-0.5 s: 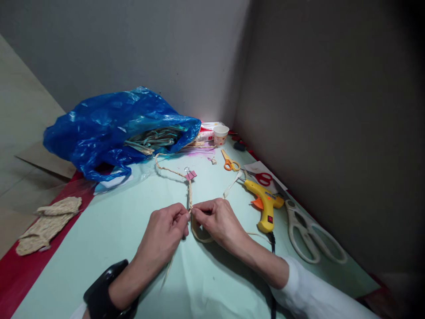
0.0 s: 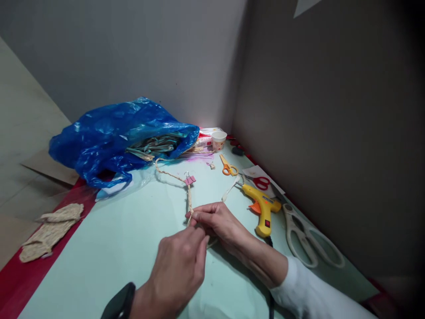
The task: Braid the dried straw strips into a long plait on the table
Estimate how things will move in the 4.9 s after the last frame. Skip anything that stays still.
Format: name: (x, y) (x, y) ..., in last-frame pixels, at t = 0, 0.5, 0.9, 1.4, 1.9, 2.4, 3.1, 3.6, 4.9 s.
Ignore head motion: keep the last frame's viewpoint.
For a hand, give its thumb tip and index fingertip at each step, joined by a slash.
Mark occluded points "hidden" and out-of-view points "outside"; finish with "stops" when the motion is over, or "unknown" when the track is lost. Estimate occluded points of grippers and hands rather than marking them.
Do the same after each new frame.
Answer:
single dried straw strip: (230, 190) (230, 190) (230, 190) (230, 190) (240, 151) (240, 179) (258, 224) (251, 174) (224, 182)
left hand: (201, 238)/(202, 250) (201, 216)/(196, 218) (201, 213)/(196, 224) (202, 214)/(192, 224) (201, 212)/(190, 224) (199, 212)/(192, 224) (195, 216)/(186, 223) (197, 215)/(187, 222) (199, 213)/(193, 224)
right hand: (193, 216)/(192, 224) (198, 217)/(194, 220) (201, 217)/(199, 214) (208, 214)/(207, 217) (238, 161)/(231, 167) (248, 166)/(248, 178) (256, 226)/(246, 227) (256, 186)/(247, 173) (191, 213)/(192, 218)

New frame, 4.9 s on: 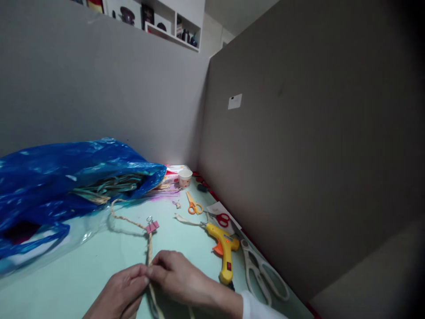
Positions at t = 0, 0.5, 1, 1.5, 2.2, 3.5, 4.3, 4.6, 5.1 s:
braided straw plait: (150, 246) (150, 249) (151, 251) (149, 254) (148, 250) (139, 247) (144, 247) (144, 250) (147, 251)
pink binder clip: (152, 227) (152, 227) (152, 227) (152, 227) (152, 227) (158, 229) (151, 244) (153, 240) (157, 233)
left hand: (159, 270)/(151, 287) (159, 271)/(148, 288) (155, 278)/(150, 292) (153, 281)/(151, 294) (150, 274)/(145, 286) (143, 265)/(138, 282) (145, 270)/(142, 286) (143, 278)/(143, 289) (143, 283)/(144, 294)
right hand: (150, 272)/(150, 278) (161, 274)/(160, 287) (160, 290)/(159, 293) (160, 300)/(150, 302) outside/(146, 313) (167, 223)/(165, 224) (155, 248)/(160, 246) (161, 249)/(162, 244) (160, 235)/(160, 230)

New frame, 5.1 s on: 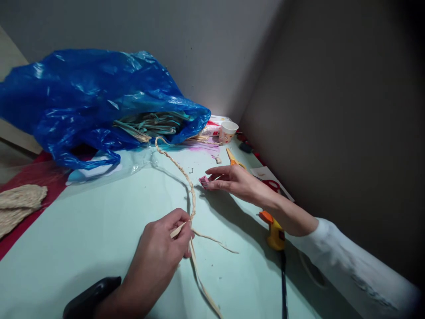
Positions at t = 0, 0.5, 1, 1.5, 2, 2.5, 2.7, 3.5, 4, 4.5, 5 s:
braided straw plait: (193, 197) (195, 199) (194, 199) (194, 199) (195, 200) (188, 204) (188, 204) (195, 200) (196, 199) (198, 203) (194, 186)
pink binder clip: (205, 183) (197, 183) (192, 184) (191, 183) (192, 184) (180, 190) (177, 190) (198, 184) (195, 182) (190, 185) (193, 165)
left hand: (191, 224)/(192, 233) (190, 226)/(192, 235) (189, 228)/(194, 238) (189, 229)/(192, 241) (190, 229)/(191, 241) (189, 229)/(191, 241) (189, 230)/(191, 240) (190, 228)/(190, 244) (188, 229)/(188, 245) (190, 229)/(189, 243) (188, 220)/(188, 230)
right hand: (207, 185)/(203, 180) (203, 180)/(196, 179) (197, 180)/(191, 178) (195, 178)/(191, 176) (196, 180)/(193, 178) (182, 186)/(181, 187) (181, 188)/(180, 183) (201, 185)/(198, 182) (200, 179)/(200, 182) (194, 183)/(198, 185) (199, 166)/(194, 163)

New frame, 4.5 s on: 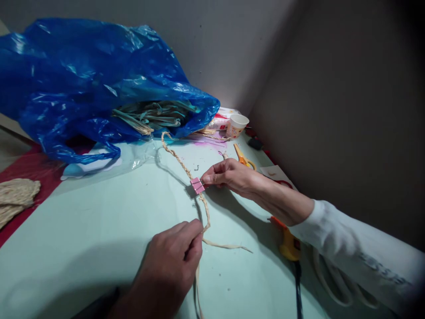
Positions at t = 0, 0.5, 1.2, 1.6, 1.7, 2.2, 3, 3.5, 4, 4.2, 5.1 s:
braided straw plait: (205, 205) (202, 186) (202, 188) (205, 192) (205, 190) (207, 190) (203, 184) (195, 180) (189, 193) (191, 190) (197, 205)
pink binder clip: (197, 185) (202, 163) (206, 166) (209, 170) (209, 166) (216, 167) (219, 167) (212, 162) (194, 172) (195, 167) (199, 174)
left hand: (197, 234)/(196, 250) (194, 223)/(195, 235) (197, 216)/(193, 228) (197, 216)/(192, 228) (198, 216)/(193, 228) (200, 214)/(190, 223) (186, 199)/(178, 208) (179, 197)/(170, 203) (192, 219)/(182, 233) (194, 216)/(186, 229) (200, 227)/(197, 236)
right hand: (202, 183)/(205, 184) (208, 163)/(202, 159) (211, 166)/(207, 169) (214, 167)/(208, 168) (214, 166)/(209, 167) (223, 165)/(216, 168) (224, 161)/(219, 164) (219, 163)/(210, 161) (202, 169)/(191, 169) (204, 164)/(194, 164) (204, 226)/(200, 237)

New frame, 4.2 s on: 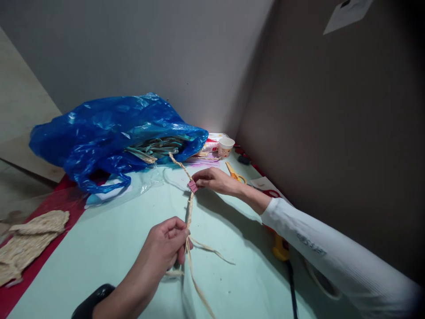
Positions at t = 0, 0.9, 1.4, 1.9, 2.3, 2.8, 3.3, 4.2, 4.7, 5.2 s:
braided straw plait: (191, 206) (195, 216) (200, 216) (199, 215) (199, 215) (203, 219) (204, 219) (204, 218) (203, 218) (200, 217)
single dried straw strip: (235, 194) (235, 194) (235, 194) (235, 194) (235, 194) (235, 194) (235, 194) (235, 194) (232, 189) (239, 240)
left hand: (194, 226)/(188, 238) (199, 234)/(197, 244) (205, 247)/(202, 243) (200, 240)/(199, 250) (201, 251)/(196, 278) (202, 251)/(200, 260) (209, 242)/(206, 244) (212, 239)/(201, 254) stops
right hand: (199, 183)/(192, 184) (201, 232)/(199, 243) (200, 242)/(202, 257) (203, 245)/(205, 263) (203, 243)/(208, 268) (205, 247)/(205, 261) (215, 246)/(208, 247) (217, 248)/(216, 254) (242, 184)/(238, 186) (225, 220)/(223, 222)

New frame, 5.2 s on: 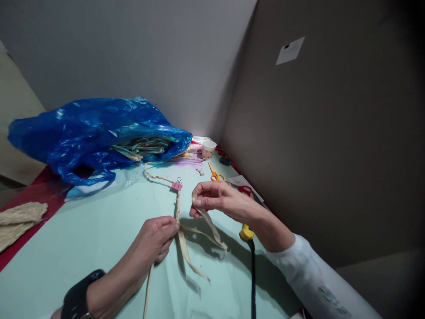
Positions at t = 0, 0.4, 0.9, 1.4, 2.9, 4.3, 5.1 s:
single dried straw strip: (208, 220) (198, 213) (198, 216) (192, 229) (191, 229) (187, 230) (189, 232)
left hand: (184, 222)/(178, 234) (184, 224)/(181, 233) (183, 224)/(179, 234) (185, 223)/(180, 233) (187, 221)/(181, 233) (184, 220)/(180, 232) (188, 230)/(186, 231)
right hand: (195, 201)/(195, 205) (196, 212)/(197, 219) (199, 216)/(197, 222) (196, 229)/(197, 238) (190, 226)/(189, 239) (191, 225)/(190, 231) (194, 229)/(192, 236)

